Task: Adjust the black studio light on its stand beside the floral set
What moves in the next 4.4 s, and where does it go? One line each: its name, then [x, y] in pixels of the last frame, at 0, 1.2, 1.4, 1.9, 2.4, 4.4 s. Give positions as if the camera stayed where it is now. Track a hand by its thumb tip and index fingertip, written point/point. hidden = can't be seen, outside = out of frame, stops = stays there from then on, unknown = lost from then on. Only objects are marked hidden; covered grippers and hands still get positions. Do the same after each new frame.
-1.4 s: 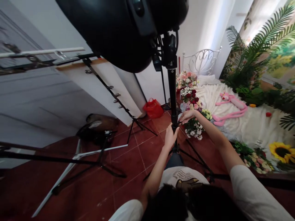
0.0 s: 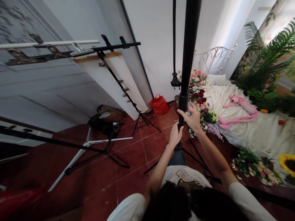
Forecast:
black dome-reflector studio light on stand: [185, 80] [185, 83] [185, 83] [183, 120] stops
compact black LED studio light on stand: [277, 200] [277, 200] [277, 200] [277, 200] [277, 200] outside
left hand: [182, 126]/[181, 122] [182, 122]/[183, 121] [182, 125]/[182, 122] [202, 148]/[202, 145] [268, 194]/[270, 194] [268, 184]/[273, 195]

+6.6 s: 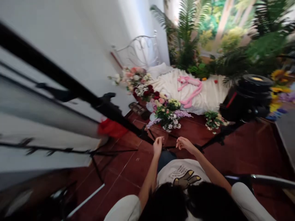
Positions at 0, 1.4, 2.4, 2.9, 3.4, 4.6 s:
black dome-reflector studio light on stand: [88, 97] [96, 88] [99, 89] [103, 86] [105, 87] [137, 132]
right hand: [178, 138]/[178, 142] [144, 129]/[142, 125] [100, 120]/[108, 112] [121, 131]/[126, 125] [143, 123]/[141, 124] [177, 132]/[178, 132]

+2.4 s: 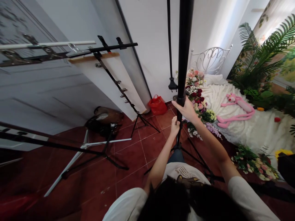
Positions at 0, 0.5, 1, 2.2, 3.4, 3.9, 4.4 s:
black dome-reflector studio light on stand: [182, 83] [182, 81] [182, 82] [202, 132] stops
compact black LED studio light on stand: [288, 169] [288, 169] [288, 169] [288, 169] outside outside outside
left hand: [180, 121]/[181, 120] [183, 128]/[179, 122] [183, 127]/[180, 124] [185, 141]/[183, 141] unknown
right hand: [173, 103]/[177, 100] [173, 116]/[177, 114] [187, 119]/[184, 119] [207, 145]/[206, 146] [261, 199]/[255, 205] [258, 197]/[268, 204] [283, 187]/[289, 188]

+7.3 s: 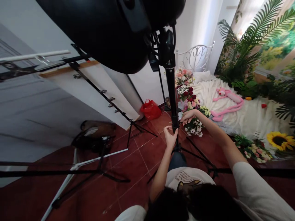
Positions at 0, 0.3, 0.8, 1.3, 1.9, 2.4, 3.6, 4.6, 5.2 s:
black dome-reflector studio light on stand: [171, 83] [171, 83] [171, 82] [171, 82] [170, 80] [170, 80] [184, 125] stops
compact black LED studio light on stand: [274, 174] [274, 174] [274, 174] [274, 174] [274, 174] [274, 174] [274, 174] outside outside
left hand: [177, 129]/[172, 128] [182, 117]/[179, 118] [181, 116]/[179, 119] unknown
right hand: [180, 123]/[183, 123] [182, 122]/[181, 121] [183, 124]/[180, 121] [169, 124]/[170, 122] [168, 111]/[168, 107] [179, 120]/[180, 120] [219, 151]/[219, 151] [258, 179]/[255, 185] outside

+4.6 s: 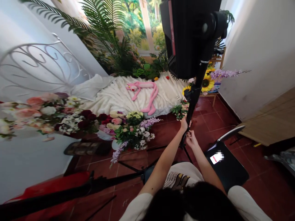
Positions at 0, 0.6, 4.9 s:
left hand: [185, 114]/[189, 122] [185, 114]/[190, 121] [60, 215]/[65, 204]
right hand: [189, 130]/[191, 134] [190, 111]/[200, 96] [79, 175]/[80, 172]

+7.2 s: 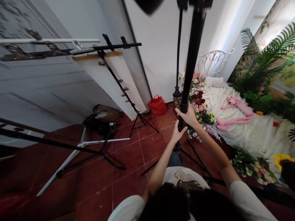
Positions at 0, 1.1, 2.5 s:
black dome-reflector studio light on stand: [188, 80] [187, 83] [174, 107]
left hand: [186, 127]/[182, 120] [182, 126]/[181, 123] [241, 170]/[240, 170]
right hand: [176, 110]/[180, 103] [188, 122]/[184, 121] [239, 186]/[235, 186]

